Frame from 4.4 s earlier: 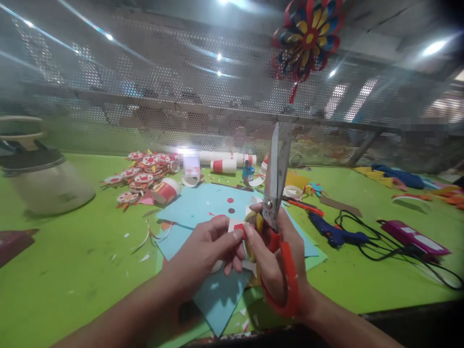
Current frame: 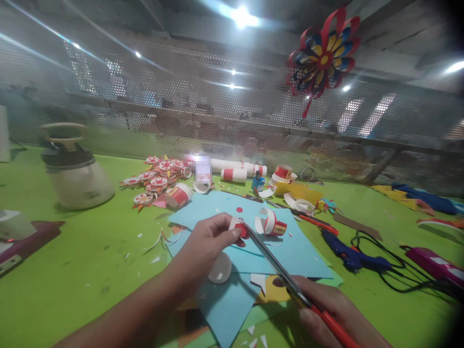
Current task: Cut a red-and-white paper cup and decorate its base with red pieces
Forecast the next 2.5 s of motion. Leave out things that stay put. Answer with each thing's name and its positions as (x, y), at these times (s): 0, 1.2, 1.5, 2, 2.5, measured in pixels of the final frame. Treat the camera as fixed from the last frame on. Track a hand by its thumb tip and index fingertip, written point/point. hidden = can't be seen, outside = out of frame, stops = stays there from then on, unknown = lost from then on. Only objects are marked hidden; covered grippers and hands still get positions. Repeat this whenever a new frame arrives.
red-and-yellow-handled scissors: (294, 288) (292, 257) (272, 242) (277, 235) (281, 236)
red hexagonal paper piece: (241, 231) (245, 239) (254, 271) (256, 252) (253, 247)
red-and-white paper cup piece: (235, 224) (239, 232) (250, 259) (252, 245) (251, 239)
left hand: (243, 228)/(246, 238) (248, 238)/(245, 247) (259, 268)/(257, 276) (258, 259)/(254, 266) (259, 244)/(253, 262)
right hand: (298, 312)/(270, 290) (286, 270)/(276, 260) (261, 260)/(253, 243) (259, 245)/(256, 231) (260, 243)/(263, 228)

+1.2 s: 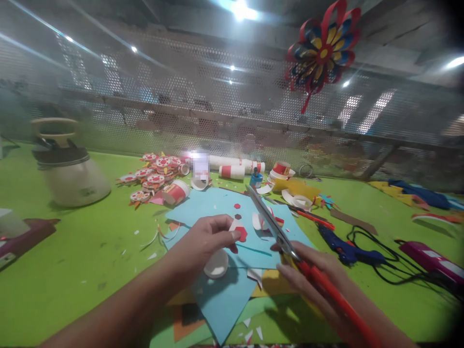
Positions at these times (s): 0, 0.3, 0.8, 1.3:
red-and-yellow-handled scissors: (288, 251) (268, 237) (272, 230) (277, 230)
red hexagonal paper piece: (241, 234) (250, 266) (252, 247) (249, 242)
red-and-white paper cup piece: (235, 227) (246, 254) (248, 240) (247, 234)
left hand: (243, 233)/(241, 242) (255, 262)/(252, 271) (254, 254)/(249, 261) (255, 239)/(249, 257)
right hand: (281, 264)/(272, 255) (257, 255)/(249, 239) (255, 240)/(252, 226) (256, 239)/(259, 223)

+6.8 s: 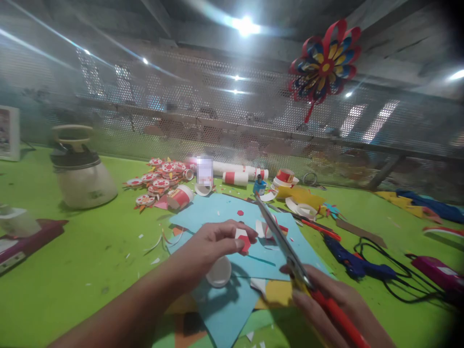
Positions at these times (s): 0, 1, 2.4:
red-and-yellow-handled scissors: (299, 275) (284, 235) (276, 238)
red hexagonal paper piece: (244, 245) (256, 253) (252, 252)
red-and-white paper cup piece: (241, 235) hidden (251, 244)
left hand: (247, 242)/(253, 252) (258, 264)/(258, 265) (260, 249)/(252, 267)
right hand: (290, 280)/(281, 269) (263, 246)/(264, 228) (256, 244)/(259, 227)

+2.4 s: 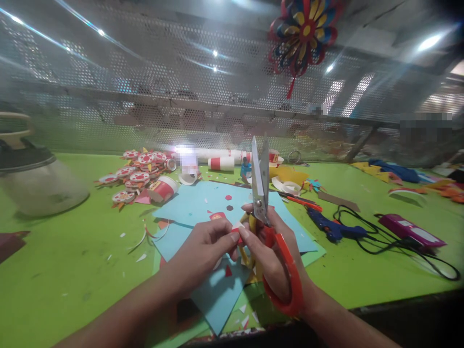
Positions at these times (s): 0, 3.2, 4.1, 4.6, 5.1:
red hexagonal paper piece: (238, 236) (225, 224) (227, 230) (228, 231) (239, 249)
red-and-white paper cup piece: (236, 228) (225, 215) hidden hidden hidden
left hand: (246, 231)/(239, 251) (228, 221)/(227, 237) (230, 228)/(227, 242) (232, 229)/(228, 247) (244, 247)/(241, 261)

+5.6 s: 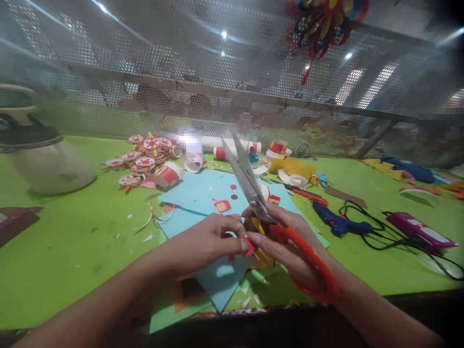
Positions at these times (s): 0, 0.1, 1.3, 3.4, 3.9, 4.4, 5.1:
red-and-yellow-handled scissors: (266, 217) (267, 214) (283, 213) hidden hidden hidden (266, 235)
red hexagonal paper piece: (249, 247) (250, 245) (250, 227) (242, 223) (242, 222) (240, 220) (238, 210)
left hand: (253, 247)/(247, 257) (254, 246)/(248, 255) (257, 222)/(247, 245) (242, 219)/(241, 238) (242, 218)/(242, 237) (241, 216)/(238, 235) (241, 206)/(240, 222)
right hand: (250, 236)/(245, 223) (250, 232)/(246, 219) (258, 220)/(261, 205) unknown

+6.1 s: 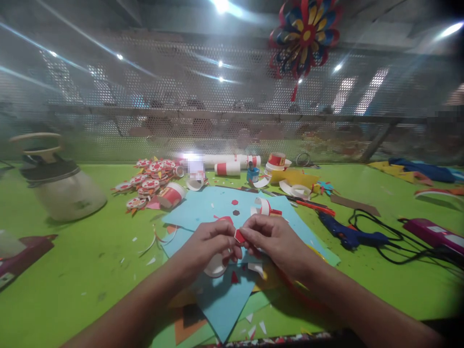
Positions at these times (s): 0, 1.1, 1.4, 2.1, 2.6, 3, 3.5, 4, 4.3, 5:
red hexagonal paper piece: (239, 236) (245, 227) (257, 215) (249, 231) (251, 242) (261, 253) (255, 246) (253, 241) (254, 240) (242, 250)
red-and-white paper cup piece: hidden (242, 234) (236, 223) (240, 232) (246, 235) (252, 247) (244, 235) (246, 231) (246, 229) (236, 240)
left hand: (237, 242)/(241, 248) (243, 231)/(244, 248) (239, 226)/(237, 241) (228, 235)/(239, 228) (237, 239)/(247, 234) (251, 251)/(259, 241) (244, 244)/(245, 236) (245, 239)/(239, 221) (242, 235)/(243, 234) (237, 230)/(232, 242)
right hand: (239, 229)/(246, 241) (247, 227)/(252, 238) (257, 216)/(260, 225) (251, 228)/(247, 233) (248, 232)/(252, 244) (251, 241)/(259, 251) (252, 225)/(254, 245) (250, 235)/(251, 241) (251, 232)/(252, 239) (241, 242)/(243, 251)

